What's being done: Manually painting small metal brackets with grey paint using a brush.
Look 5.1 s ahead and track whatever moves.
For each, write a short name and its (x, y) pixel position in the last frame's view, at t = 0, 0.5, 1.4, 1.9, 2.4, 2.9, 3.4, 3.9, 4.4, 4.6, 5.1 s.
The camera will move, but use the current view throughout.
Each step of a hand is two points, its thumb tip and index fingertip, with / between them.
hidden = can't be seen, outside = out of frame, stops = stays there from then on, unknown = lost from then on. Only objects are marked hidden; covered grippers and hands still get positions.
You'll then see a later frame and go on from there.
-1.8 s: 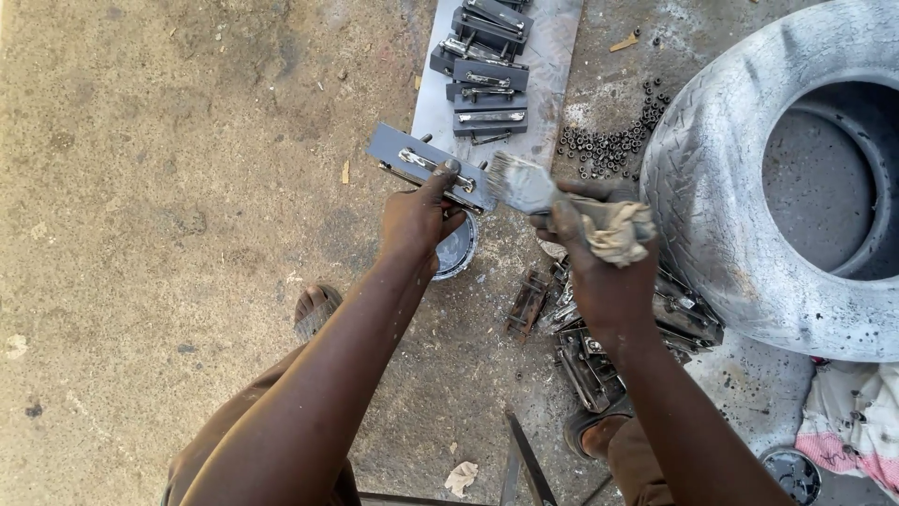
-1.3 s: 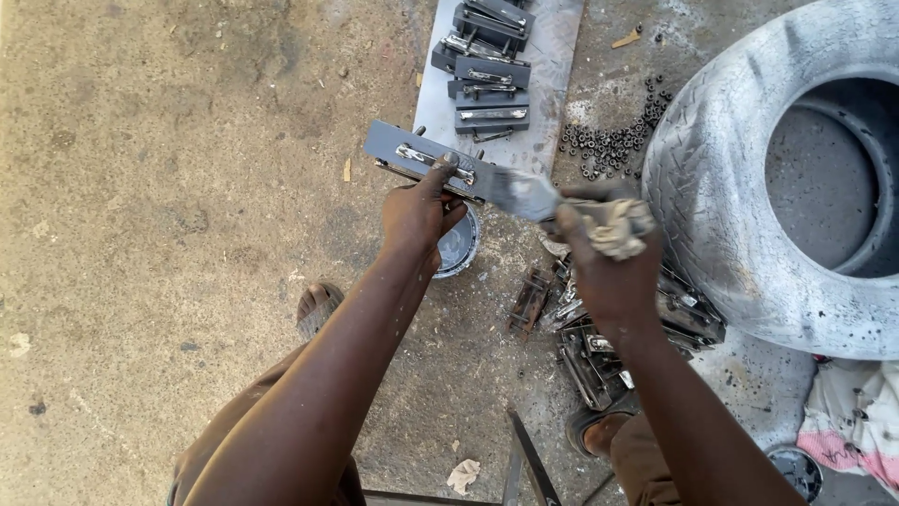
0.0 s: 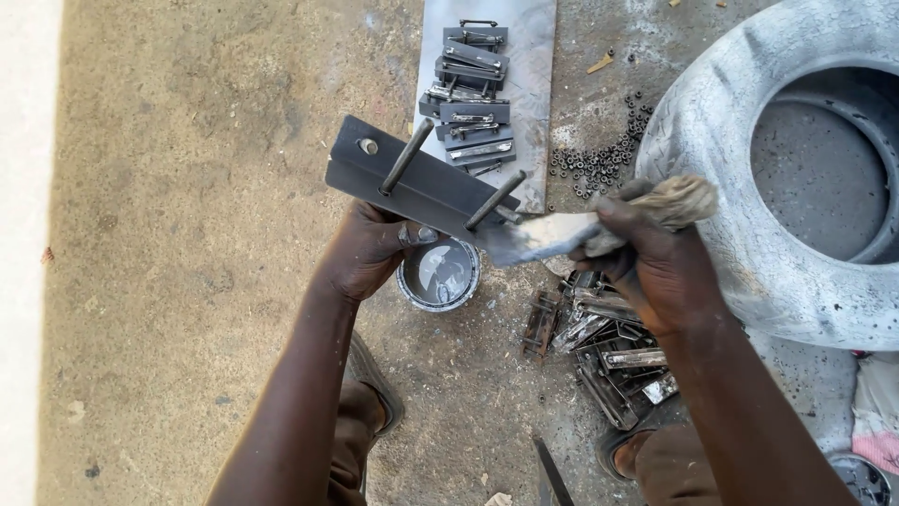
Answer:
paintbrush with rag-wrapped handle: (597, 225) (625, 219) (593, 224) (603, 216) (590, 235) (654, 208) (652, 239) (658, 273) (673, 293) (661, 287) (660, 244)
grey angle bracket with bolts: (419, 183) (421, 184) (423, 173) (426, 178) (423, 160) (423, 199) (427, 191) (461, 195) (470, 198) (467, 193) (467, 186)
left hand: (434, 236)/(439, 201) (436, 236)/(438, 206) (438, 225)/(437, 193) (443, 230)/(444, 196) (448, 211)/(440, 178) (435, 221)/(411, 239) (422, 220)/(407, 201) (439, 194)/(444, 191) (454, 180)/(460, 177) (448, 175)/(454, 176) (517, 218)/(518, 221)
right hand: (600, 210)/(618, 198) (628, 201)/(639, 199) (602, 204)/(599, 220) (612, 202)/(607, 210) (592, 214)/(597, 218) (653, 184)/(669, 194) (643, 225)/(645, 230) (656, 278)/(657, 281) (667, 296)/(687, 283) (658, 297)/(657, 288) (655, 240)/(670, 241)

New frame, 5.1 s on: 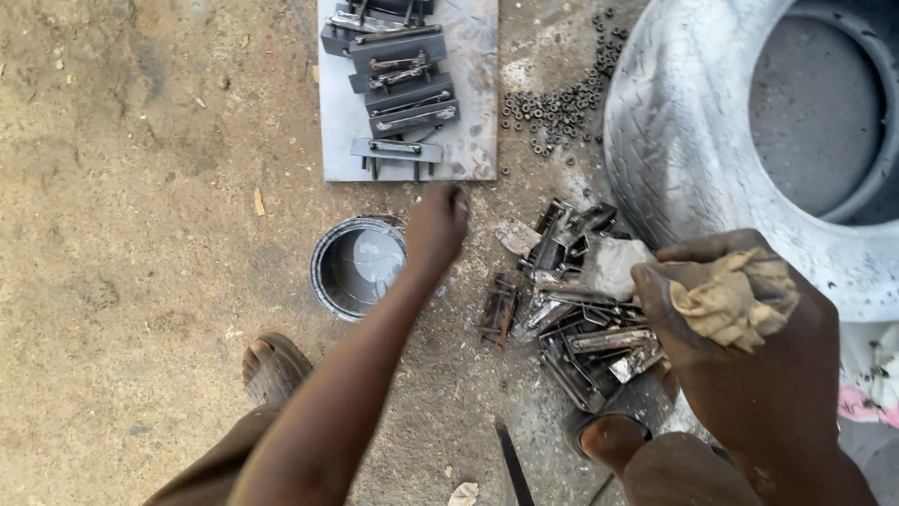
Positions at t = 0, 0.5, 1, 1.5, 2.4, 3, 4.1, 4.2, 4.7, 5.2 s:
paintbrush with rag-wrapped handle: (653, 278) (719, 346) (651, 345) (485, 380) (523, 387) (560, 398) (606, 368) (606, 368) (597, 377) (598, 371)
rusty angle bracket with holes: (499, 308) (503, 304) (466, 328) (397, 379) (472, 368) (507, 370) (574, 316) (576, 317) (555, 325) (552, 330)
square metal U-bolt: hidden hidden hidden (399, 310) (466, 299) (437, 290) (366, 370) stops
left hand: (462, 196)/(463, 199) (507, 317)/(497, 316) (459, 318)/(467, 319) (398, 362)/(412, 312) (448, 328)/(450, 315) (416, 311)/(418, 299) (520, 373)/(511, 363) (513, 368)/(509, 362) (499, 359)/(489, 364) (494, 361)/(492, 372)
right hand: (646, 273)/(668, 273) (694, 349)/(730, 323) (618, 339)/(664, 334) (440, 382)/(447, 350) (480, 365)/(480, 397) (504, 370)/(517, 378) (571, 310)/(577, 320) (570, 310)/(579, 318) (546, 324)/(562, 327) (554, 321)/(564, 317)

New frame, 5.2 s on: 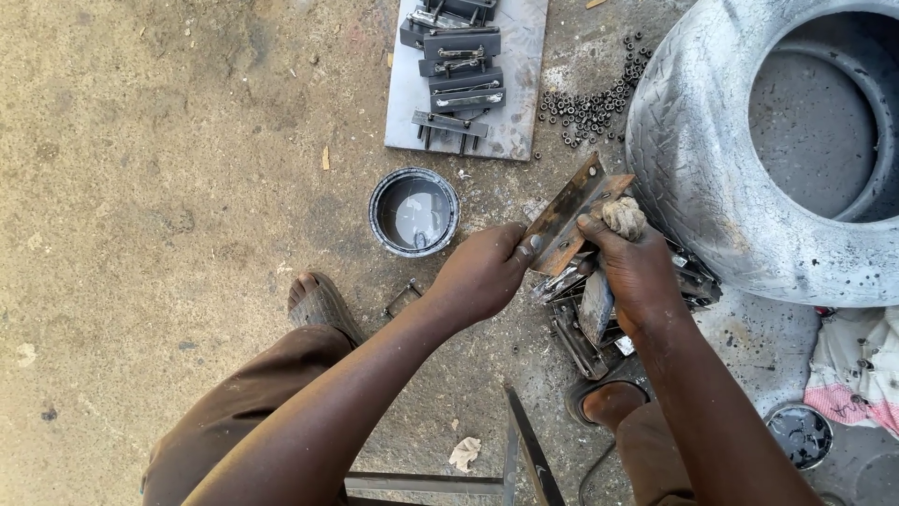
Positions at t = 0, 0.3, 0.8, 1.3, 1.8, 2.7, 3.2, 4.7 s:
paintbrush with rag-wrapped handle: (607, 264) (606, 265) (608, 266) (608, 267) (582, 253) (463, 209) hidden (576, 121)
rusty angle bracket with holes: (575, 216) (574, 216) (573, 218) (571, 223) (546, 240) (298, 42) (274, 16) (421, 92)
left hand: (528, 237)/(523, 259) (530, 237)/(524, 260) (533, 239)/(526, 262) (539, 244)/(511, 238) (527, 288)/(520, 289) (302, 77)/(325, 99) (269, 51)/(304, 80) (380, 116)/(392, 118)
right hand: (575, 220)/(583, 224) (575, 219)/(581, 227) (577, 221)/(583, 227) (577, 226)/(580, 231) (549, 241)/(553, 249) (458, 208)/(469, 214) (427, 208)/(425, 203) (598, 117)/(578, 107)

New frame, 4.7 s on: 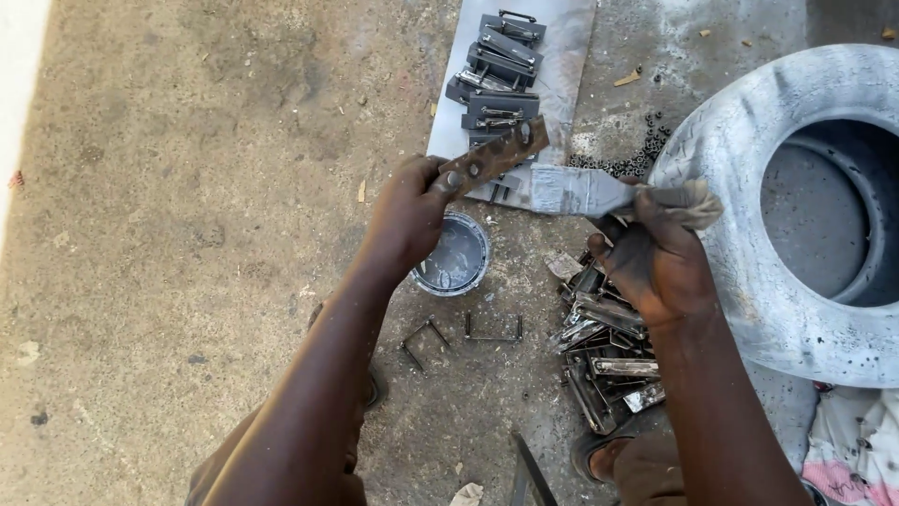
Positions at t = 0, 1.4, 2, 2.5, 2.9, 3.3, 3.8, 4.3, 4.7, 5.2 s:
paintbrush with rag-wrapped handle: (627, 197) (607, 188) (689, 176) (688, 172) (640, 179) (703, 167) (605, 195) (608, 191) (639, 182) (600, 201)
rusty angle bracket with holes: (492, 157) (528, 193) (529, 181) (528, 179) (534, 182) (533, 179) (524, 161) (543, 175) (547, 183) (523, 166)
left hand: (455, 175)/(459, 175) (474, 181)/(487, 197) (465, 170)/(482, 182) (475, 163)/(493, 178) (477, 180)/(491, 191) (472, 179)/(481, 202) (469, 193)/(468, 207) (482, 199)/(487, 211) (486, 199)/(486, 211) (463, 191)/(457, 204)
right hand: (648, 196)/(629, 185) (610, 177)/(604, 170) (697, 165)/(700, 165) (697, 163)/(694, 160) (649, 166)/(646, 164) (708, 162)/(709, 159) (613, 196)/(601, 177) (609, 180)/(599, 172) (641, 172)/(640, 158) (576, 202)/(580, 185)

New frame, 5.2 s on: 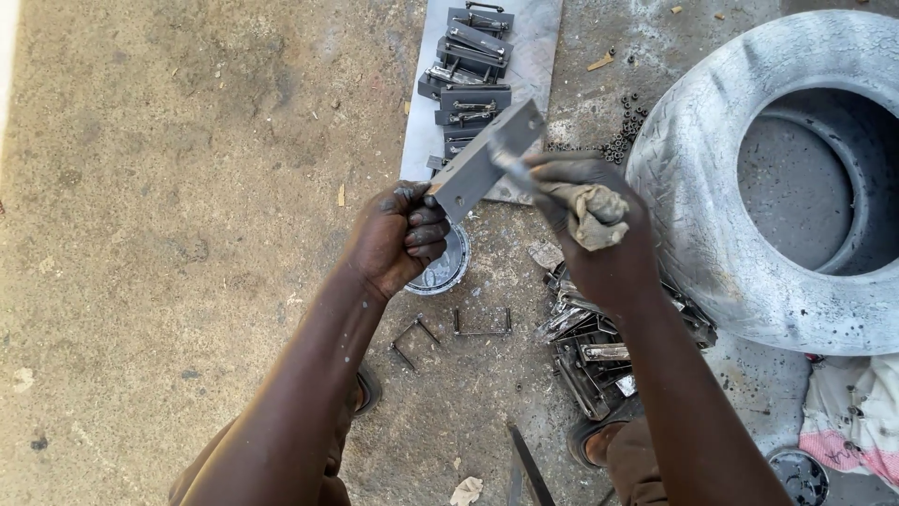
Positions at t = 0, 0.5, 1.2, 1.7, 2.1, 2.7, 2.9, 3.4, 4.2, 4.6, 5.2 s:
paintbrush with rag-wrapped handle: (555, 193) (716, 141) (714, 146) (635, 163) (687, 154) (687, 161) (601, 182) (585, 200) (520, 242) (498, 263) (586, 188)
rusty angle bracket with holes: (486, 160) (512, 186) (514, 192) (514, 194) (502, 200) (525, 198) (526, 212) (505, 232) (482, 224) (480, 228) (490, 185)
left hand: (428, 190)/(423, 204) (446, 202)/(430, 215) (451, 205)/(441, 217) (456, 206)/(465, 216) (471, 225)/(477, 237) (474, 218)/(485, 232) (480, 223)/(493, 224) (465, 244)/(466, 248) (461, 214)/(459, 251) (472, 231)/(469, 250) (443, 199)/(443, 219)
right hand: (532, 195)/(534, 178) (722, 134)/(723, 130) (710, 136)/(711, 133) (636, 158)/(630, 145) (690, 145)/(684, 143) (690, 150)/(688, 151) (606, 168)/(598, 162) (569, 217)/(567, 196) (501, 243)/(506, 236) (490, 254)/(493, 252) (604, 163)/(579, 178)

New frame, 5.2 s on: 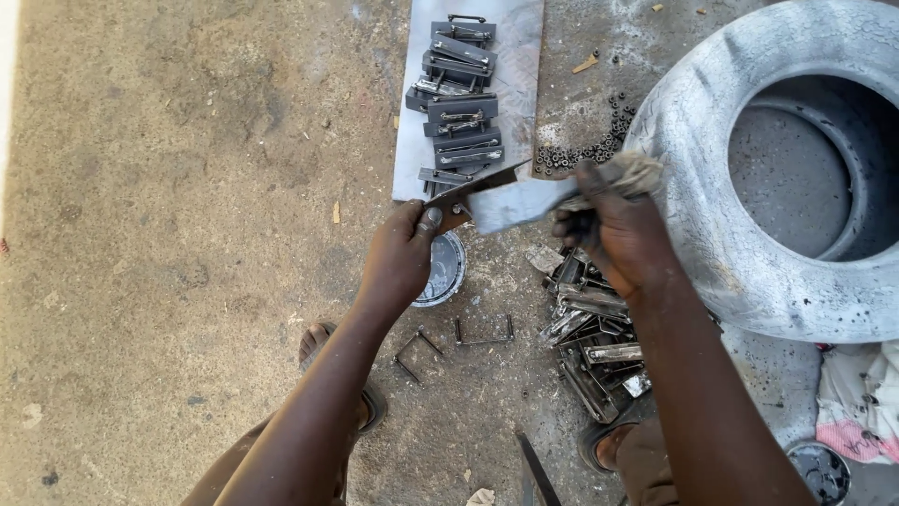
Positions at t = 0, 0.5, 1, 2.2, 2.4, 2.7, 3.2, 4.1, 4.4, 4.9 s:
paintbrush with rag-wrapped handle: (569, 191) (566, 188) (587, 193) (561, 193) (594, 181) (593, 179) (597, 172) (477, 237) (455, 249) (467, 267)
rusty angle bracket with holes: (475, 194) (493, 197) (493, 198) (493, 197) (492, 202) (486, 193) (411, 194) (405, 199) (416, 202) (427, 187)
left hand: (429, 211)/(431, 230) (447, 216)/(459, 235) (440, 215)/(451, 227) (448, 215)/(455, 226) (446, 218)/(453, 227) (439, 214)/(447, 222) (390, 204)/(389, 210) (355, 203)/(355, 210) (364, 202)/(368, 217) (362, 188)/(376, 203)
right hand: (584, 165)/(561, 181) (566, 170)/(557, 177) (559, 185)/(570, 184) (561, 173)/(555, 181) (598, 158)/(599, 166) (594, 163)/(597, 167) (588, 164)/(588, 159) (430, 255)/(436, 271) (447, 253)/(453, 260) (465, 269)/(477, 270)

